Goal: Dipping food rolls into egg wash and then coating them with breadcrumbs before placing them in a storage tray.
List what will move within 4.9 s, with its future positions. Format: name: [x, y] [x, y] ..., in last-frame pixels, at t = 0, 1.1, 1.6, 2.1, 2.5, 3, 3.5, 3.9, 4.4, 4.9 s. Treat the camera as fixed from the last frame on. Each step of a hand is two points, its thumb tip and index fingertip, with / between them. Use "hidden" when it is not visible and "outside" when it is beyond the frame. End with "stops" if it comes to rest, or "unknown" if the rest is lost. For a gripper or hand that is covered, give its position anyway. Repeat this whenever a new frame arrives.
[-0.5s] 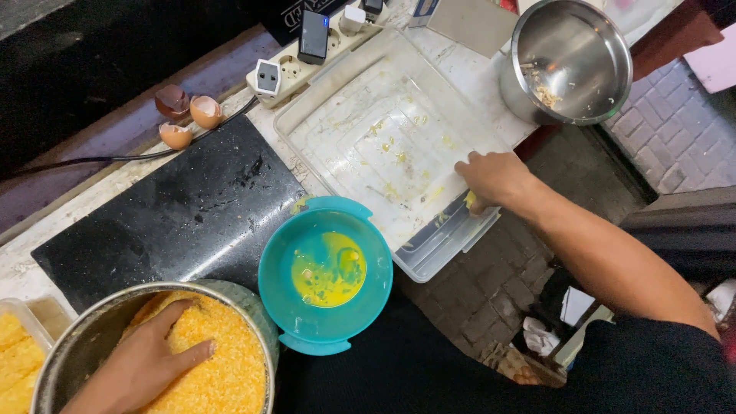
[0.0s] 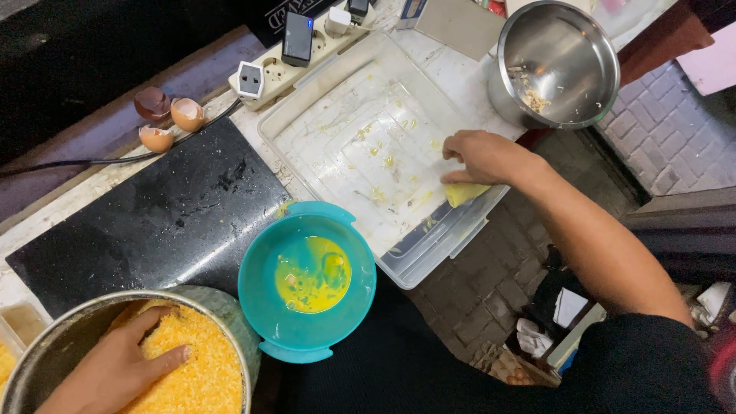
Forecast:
breadcrumb-coated food roll: [168, 334] [151, 326] outside outside outside outside stops
yellow food roll: [463, 192] [303, 251] [320, 288] [329, 276] [304, 258] [302, 280] [298, 253] [320, 274] [318, 277] [300, 285]
left hand: [190, 352]/[186, 317] [167, 354]/[138, 328] outside outside outside outside [156, 388]/[156, 366] [150, 383]/[153, 362] stops
right hand: [449, 187]/[451, 161] [310, 270]/[288, 238] [308, 293]/[306, 275] [320, 298]/[317, 270] [308, 281]/[305, 259] [308, 296]/[298, 265] [309, 275]/[292, 244] [325, 278]/[325, 263] [323, 295]/[299, 276] [295, 310]/[274, 282]

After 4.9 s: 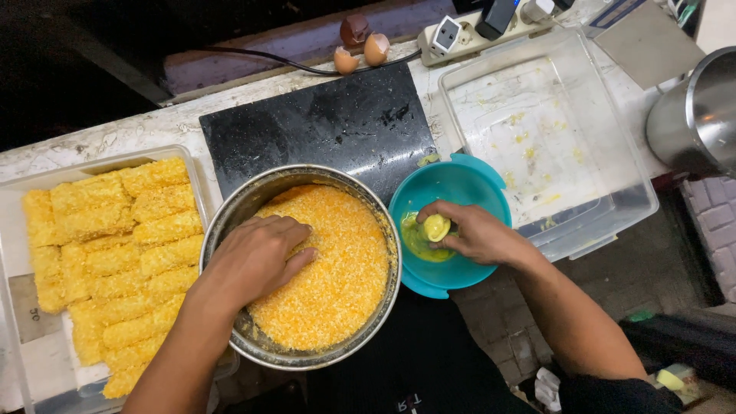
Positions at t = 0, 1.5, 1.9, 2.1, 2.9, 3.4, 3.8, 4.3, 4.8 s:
yellow food roll: [436, 228] [337, 285] [332, 269] [328, 270] [332, 249] [332, 218] [81, 241] [96, 246] [90, 250]
left hand: [312, 251]/[310, 237] [330, 278]/[358, 261] [304, 328]/[271, 242] [337, 317]/[298, 227] [330, 291]/[323, 220] [332, 245]/[318, 211] [93, 275]/[82, 238] [109, 274]/[84, 224] [90, 259]/[73, 270]
right hand: [434, 245]/[421, 215] [456, 251]/[454, 249] [462, 247]/[460, 243] [462, 251]/[460, 246] [486, 249]/[483, 246] [481, 236]/[475, 230] [485, 209]/[480, 202] [494, 222]/[491, 214] [441, 239]/[433, 233]

